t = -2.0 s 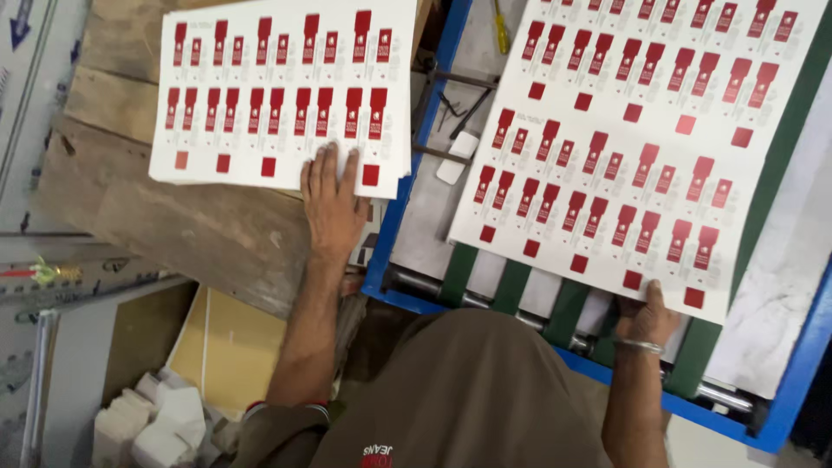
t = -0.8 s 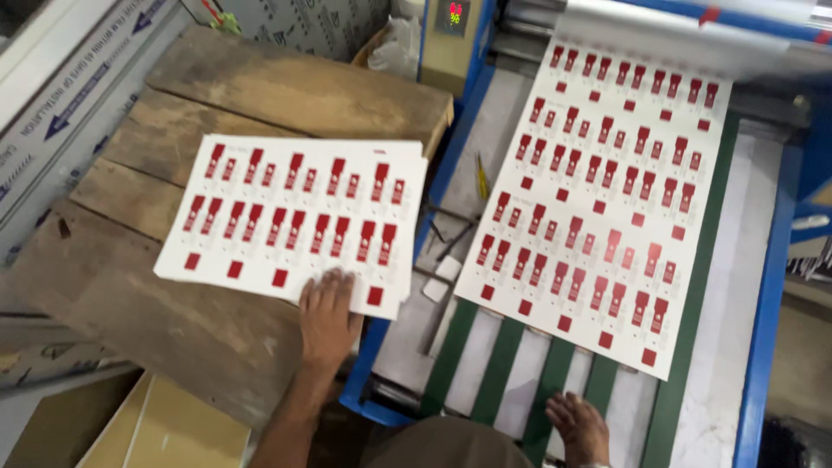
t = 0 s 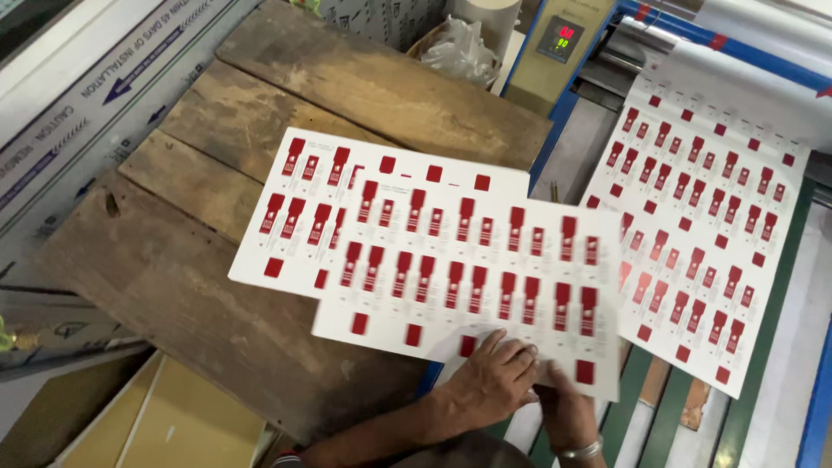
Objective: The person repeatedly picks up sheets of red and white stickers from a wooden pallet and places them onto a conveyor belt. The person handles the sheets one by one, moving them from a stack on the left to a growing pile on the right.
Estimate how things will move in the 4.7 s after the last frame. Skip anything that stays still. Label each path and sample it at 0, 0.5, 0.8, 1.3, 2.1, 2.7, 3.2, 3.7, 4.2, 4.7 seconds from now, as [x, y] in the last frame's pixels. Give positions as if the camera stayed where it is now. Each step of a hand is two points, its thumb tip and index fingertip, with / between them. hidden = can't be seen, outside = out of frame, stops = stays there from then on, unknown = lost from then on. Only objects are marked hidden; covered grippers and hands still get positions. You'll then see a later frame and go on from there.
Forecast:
red and white sticker sheet: [471, 269] [680, 328] [669, 336] [669, 322] [722, 228] stops
red and white sticker sheet: [325, 202] [325, 202] [391, 217] [390, 218] [403, 214] [603, 288] [647, 332] [640, 313] [638, 294] [639, 270]
red and white sticker sheet: hidden hidden hidden hidden hidden [434, 209] [432, 209] [431, 211] [433, 210] [408, 218]
left hand: [533, 404]/[535, 368] [456, 301]/[461, 273] [451, 303]/[461, 274] [452, 302]/[459, 280] [440, 297]/[456, 271] [490, 313]/[480, 270] [466, 294]/[469, 274] [463, 294]/[470, 276] [456, 301]/[459, 273] [440, 299]/[439, 268]
right hand: [554, 369]/[561, 343] [712, 411]/[727, 409] [698, 410]/[713, 398] [697, 387]/[707, 376] [654, 374]/[642, 366] [686, 363]/[695, 348] [698, 408]/[708, 392] [698, 386]/[701, 377] [693, 387]/[681, 382] [652, 331]/[686, 319]

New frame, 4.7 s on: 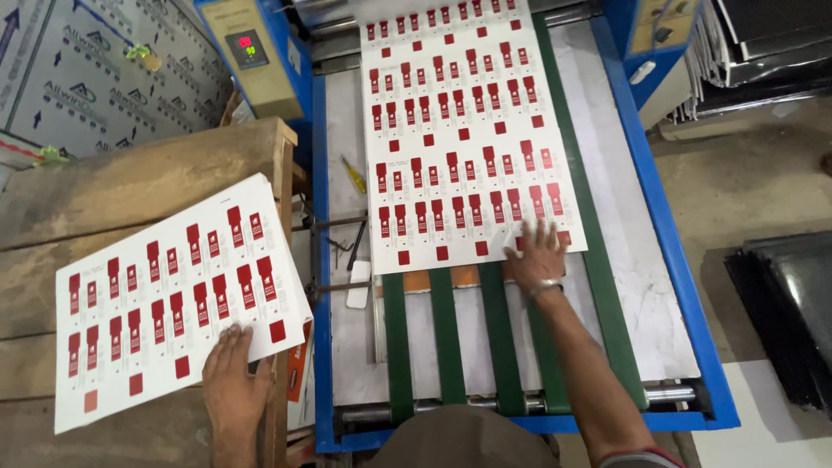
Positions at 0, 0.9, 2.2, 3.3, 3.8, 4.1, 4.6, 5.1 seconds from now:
red and white sticker sheet: [471, 202] [488, 162] [488, 162] hidden hidden hidden hidden hidden
red and white sticker sheet: [175, 309] [359, 269] [480, 233] [408, 148] [408, 148] [408, 148] [408, 148] hidden
red and white sticker sheet: hidden [172, 307] [166, 307] [419, 238] [418, 261] [404, 253] [349, 167] [349, 167]
red and white sticker sheet: hidden hidden hidden [158, 300] [166, 301] [168, 302] [167, 304] [260, 293]
left hand: [266, 355]/[246, 329] [368, 342]/[347, 313] [274, 355]/[265, 330] [292, 343]/[262, 315] [271, 344]/[263, 322] [276, 345]/[264, 322] [277, 355]/[257, 321] [353, 340]/[351, 309]
right hand: [506, 249]/[527, 220] [469, 284]/[475, 268] [558, 266]/[560, 258] [545, 267]/[558, 245] [557, 300]/[567, 285] [552, 281]/[559, 270] [559, 291]/[553, 292] [414, 333]/[401, 316]

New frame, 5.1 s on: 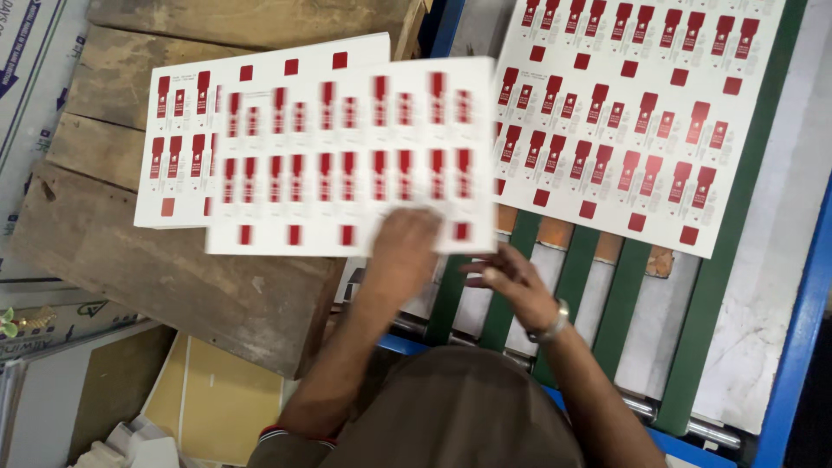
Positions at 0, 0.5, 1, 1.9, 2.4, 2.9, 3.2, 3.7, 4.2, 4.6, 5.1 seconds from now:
red and white sticker sheet: [351, 162] [549, 181] [592, 228] [633, 78] [633, 78] [633, 78] [633, 78] [633, 78] [633, 78] hidden hidden
red and white sticker sheet: [195, 137] [195, 137] [265, 130] [261, 134] [343, 136] [551, 206] [665, 202] [588, 214] [573, 197] [597, 73] [597, 73]
red and white sticker sheet: hidden hidden hidden hidden hidden [291, 136] [291, 136] [274, 142] [267, 145] [268, 139] [388, 180]
left hand: [429, 250]/[438, 219] [380, 228]/[352, 184] [354, 215]/[352, 186] [351, 226]/[340, 186] [403, 212]/[411, 180] [391, 225]/[379, 181] [363, 225]/[363, 187] [353, 223]/[356, 191] [356, 234]/[353, 196] [342, 229]/[337, 194] [478, 273]/[478, 237]
right hand: [492, 270]/[483, 245] [652, 251]/[667, 237] [667, 308]/[684, 297] [667, 284]/[657, 280] [507, 250]/[505, 227] [619, 254]/[628, 247] [708, 290]/[731, 281] [668, 304]/[683, 288] [671, 282]/[665, 272] [651, 288]/[642, 284] [506, 263]/[500, 238]

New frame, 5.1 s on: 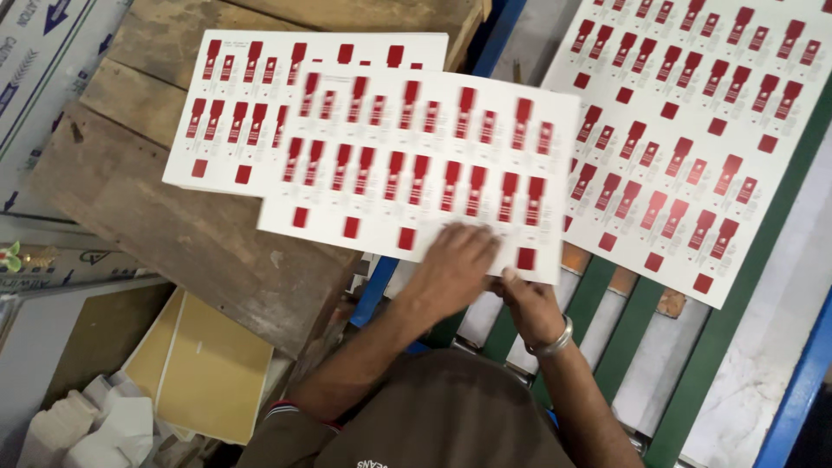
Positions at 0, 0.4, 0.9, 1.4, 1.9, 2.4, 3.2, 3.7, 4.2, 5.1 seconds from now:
red and white sticker sheet: [419, 169] [579, 208] [621, 253] [620, 237] [664, 106] [664, 106] [664, 106] [664, 106] [664, 106] hidden
red and white sticker sheet: [260, 104] [260, 104] [307, 115] [304, 117] [300, 116] [392, 156] [627, 237] [619, 237] [607, 215] [607, 215]
red and white sticker sheet: hidden hidden hidden hidden hidden [241, 108] [241, 108] [316, 113] [307, 112] [305, 152]
left hand: [484, 274]/[489, 239] [419, 229]/[399, 178] [377, 209]/[380, 181] [375, 215]/[379, 185] [346, 209]/[349, 178] [448, 252]/[456, 228] [380, 201]/[387, 175] [384, 210]/[387, 176] [384, 207]/[376, 173] [409, 236]/[414, 220]
right hand: [513, 268]/[510, 243] [671, 294]/[695, 275] [677, 348]/[692, 337] [674, 326]/[685, 311] [662, 325]/[656, 322] [521, 279]/[514, 253] [673, 333]/[691, 324] [651, 332]/[667, 323] [651, 335]/[643, 327] [521, 317]/[516, 297]

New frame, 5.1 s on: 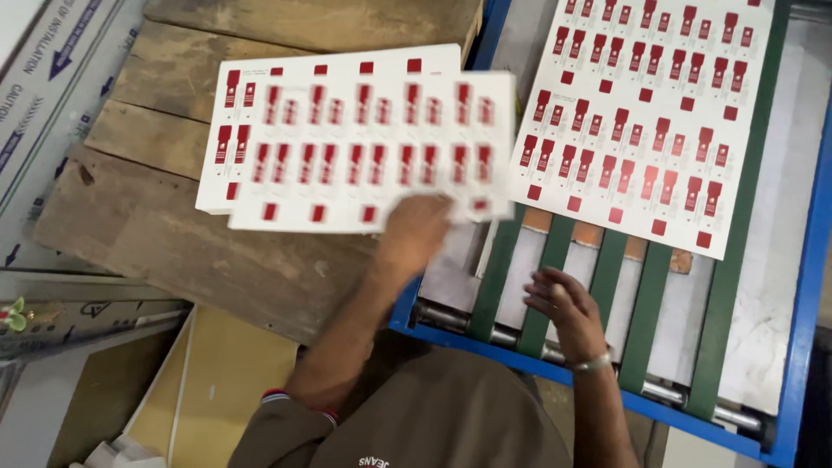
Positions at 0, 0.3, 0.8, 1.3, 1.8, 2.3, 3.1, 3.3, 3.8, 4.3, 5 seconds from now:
red and white sticker sheet: [374, 152] [468, 192] [649, 200] [636, 205] [623, 195] [638, 85] [638, 85] [638, 85] [638, 85] [638, 85] hidden
red and white sticker sheet: [234, 130] [234, 130] [234, 130] [351, 130] [353, 129] [363, 128] [550, 153] [620, 169] [622, 214] [619, 203] [642, 75]
red and white sticker sheet: hidden hidden hidden hidden hidden hidden [338, 118] [338, 118] [343, 124] [342, 133] [431, 152]
left hand: [446, 230]/[448, 216] [510, 284]/[511, 251] [405, 213]/[401, 179] [414, 212]/[417, 184] [420, 221]/[420, 191] [419, 230]/[419, 197] [471, 234]/[446, 190] [422, 214]/[410, 176] [410, 211]/[410, 187] [408, 218]/[409, 192] [489, 236]/[493, 209]
right hand: [556, 290]/[545, 276] [560, 262]/[568, 237] [695, 274]/[707, 266] [684, 287]/[696, 277] [687, 287]/[684, 278] [686, 273]/[682, 271] [620, 229]/[637, 203] [678, 242]/[692, 222] [666, 293]/[676, 280] [668, 269]/[672, 257] [543, 250]/[533, 227]

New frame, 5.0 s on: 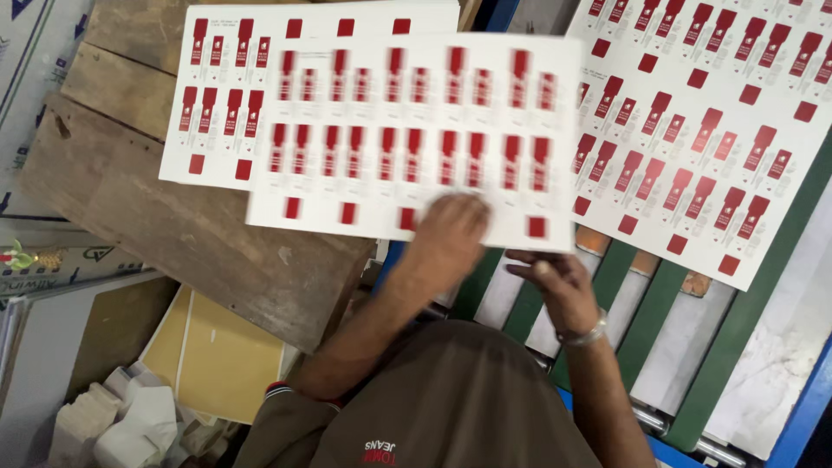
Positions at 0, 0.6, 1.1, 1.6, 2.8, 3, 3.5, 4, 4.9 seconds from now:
red and white sticker sheet: [416, 140] [660, 197] [642, 237] [641, 215] [717, 83] stops
red and white sticker sheet: [234, 94] [234, 94] [320, 90] [319, 96] [496, 172] [635, 190] [637, 248] [646, 227] [729, 130]
red and white sticker sheet: hidden hidden hidden hidden [314, 90] [314, 90] [322, 97] [323, 93] [428, 26]
left hand: [480, 241]/[487, 211] [406, 202]/[405, 156] [391, 194]/[401, 163] [392, 199]/[403, 165] [490, 255]/[482, 210] [417, 212]/[402, 164] [390, 195]/[396, 171] [392, 200]/[398, 173] [472, 155]/[475, 117]
right hand: [541, 263]/[538, 232] [715, 284]/[749, 271] [689, 324]/[712, 310] [698, 300]/[700, 287] [603, 253]/[621, 226] [703, 288]/[733, 270] [701, 344]/[722, 332] [710, 319]/[706, 309] [626, 316]/[618, 309]

